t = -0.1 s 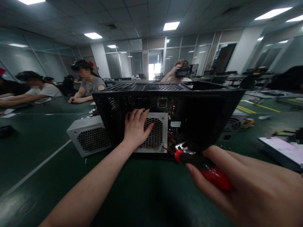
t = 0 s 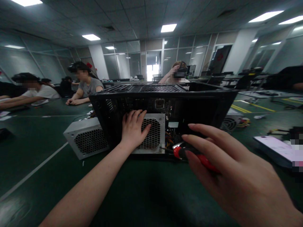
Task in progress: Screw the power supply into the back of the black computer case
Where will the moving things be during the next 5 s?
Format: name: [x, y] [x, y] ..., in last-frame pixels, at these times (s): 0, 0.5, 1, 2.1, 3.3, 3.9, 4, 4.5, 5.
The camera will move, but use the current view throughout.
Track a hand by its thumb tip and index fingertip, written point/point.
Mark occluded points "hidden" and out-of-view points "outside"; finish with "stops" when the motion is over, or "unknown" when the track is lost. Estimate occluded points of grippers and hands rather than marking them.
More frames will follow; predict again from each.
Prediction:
red and black screwdriver: [190, 155] [187, 163] [189, 165] hidden [188, 159] [200, 157] [196, 151] [188, 168] [196, 163]
right hand: [193, 152]/[184, 142] [218, 183]/[187, 168] [210, 177]/[187, 165] unknown

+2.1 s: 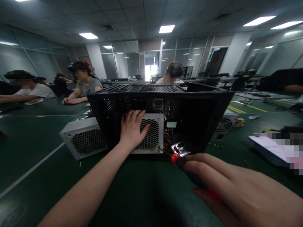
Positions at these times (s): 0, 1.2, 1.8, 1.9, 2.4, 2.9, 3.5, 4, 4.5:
red and black screwdriver: hidden [186, 158] [198, 156] [195, 150] [187, 167] [194, 162] [201, 161] [202, 169] [197, 175]
left hand: [148, 124]/[144, 111] [148, 124]/[144, 111] [148, 124]/[144, 111] [148, 124]/[144, 111] [148, 124]/[144, 111] [148, 124]/[145, 111] [148, 123]/[145, 111] [121, 118]/[126, 113] [127, 122]/[127, 115]

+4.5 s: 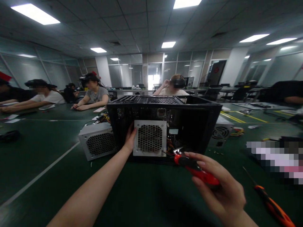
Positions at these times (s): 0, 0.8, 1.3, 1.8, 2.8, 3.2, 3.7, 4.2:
red and black screwdriver: [193, 168] [201, 161] [201, 162] [200, 163] [198, 162] [200, 163] [195, 165] [196, 170]
right hand: [194, 176]/[197, 164] [209, 173]/[208, 155] [211, 175]/[200, 159] [200, 163]/[204, 158] [199, 170]/[199, 160] [205, 170]/[205, 153] [201, 177]/[195, 163] [192, 170]/[198, 166]

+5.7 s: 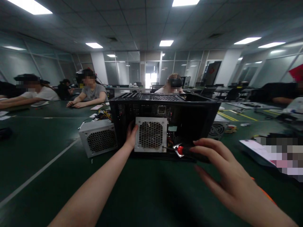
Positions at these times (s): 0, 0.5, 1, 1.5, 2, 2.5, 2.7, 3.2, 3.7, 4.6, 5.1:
red and black screwdriver: [191, 153] [183, 158] [196, 159] [186, 165] [194, 160] [192, 163] [184, 166] [184, 166] [192, 162] [185, 172] [199, 167]
right hand: [198, 163]/[189, 152] [199, 172]/[186, 160] [199, 165]/[203, 155] [201, 179]/[183, 169] [195, 166]/[199, 158] [204, 162]/[201, 154] [191, 186]/[184, 181] [192, 178]/[184, 171] [190, 172]/[191, 158] [191, 191]/[184, 185] [198, 165]/[203, 165]

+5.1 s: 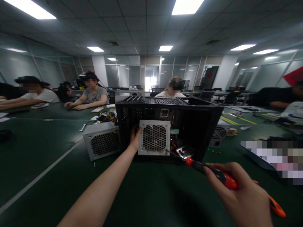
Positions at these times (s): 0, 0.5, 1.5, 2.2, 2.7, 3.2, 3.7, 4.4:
red and black screwdriver: [206, 170] [202, 172] [204, 169] [208, 123] [173, 121] [169, 123] [169, 123] [153, 124]
right hand: [205, 169]/[210, 169] [203, 180]/[200, 169] [206, 173]/[204, 165] [201, 133]/[216, 112] [169, 126]/[181, 110] [165, 127]/[176, 113] [166, 127]/[175, 115] [153, 131]/[144, 113]

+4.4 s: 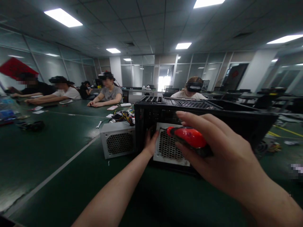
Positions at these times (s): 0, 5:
red and black screwdriver: [185, 134] [175, 132]
right hand: [182, 142]/[174, 120] [190, 138]/[174, 133]

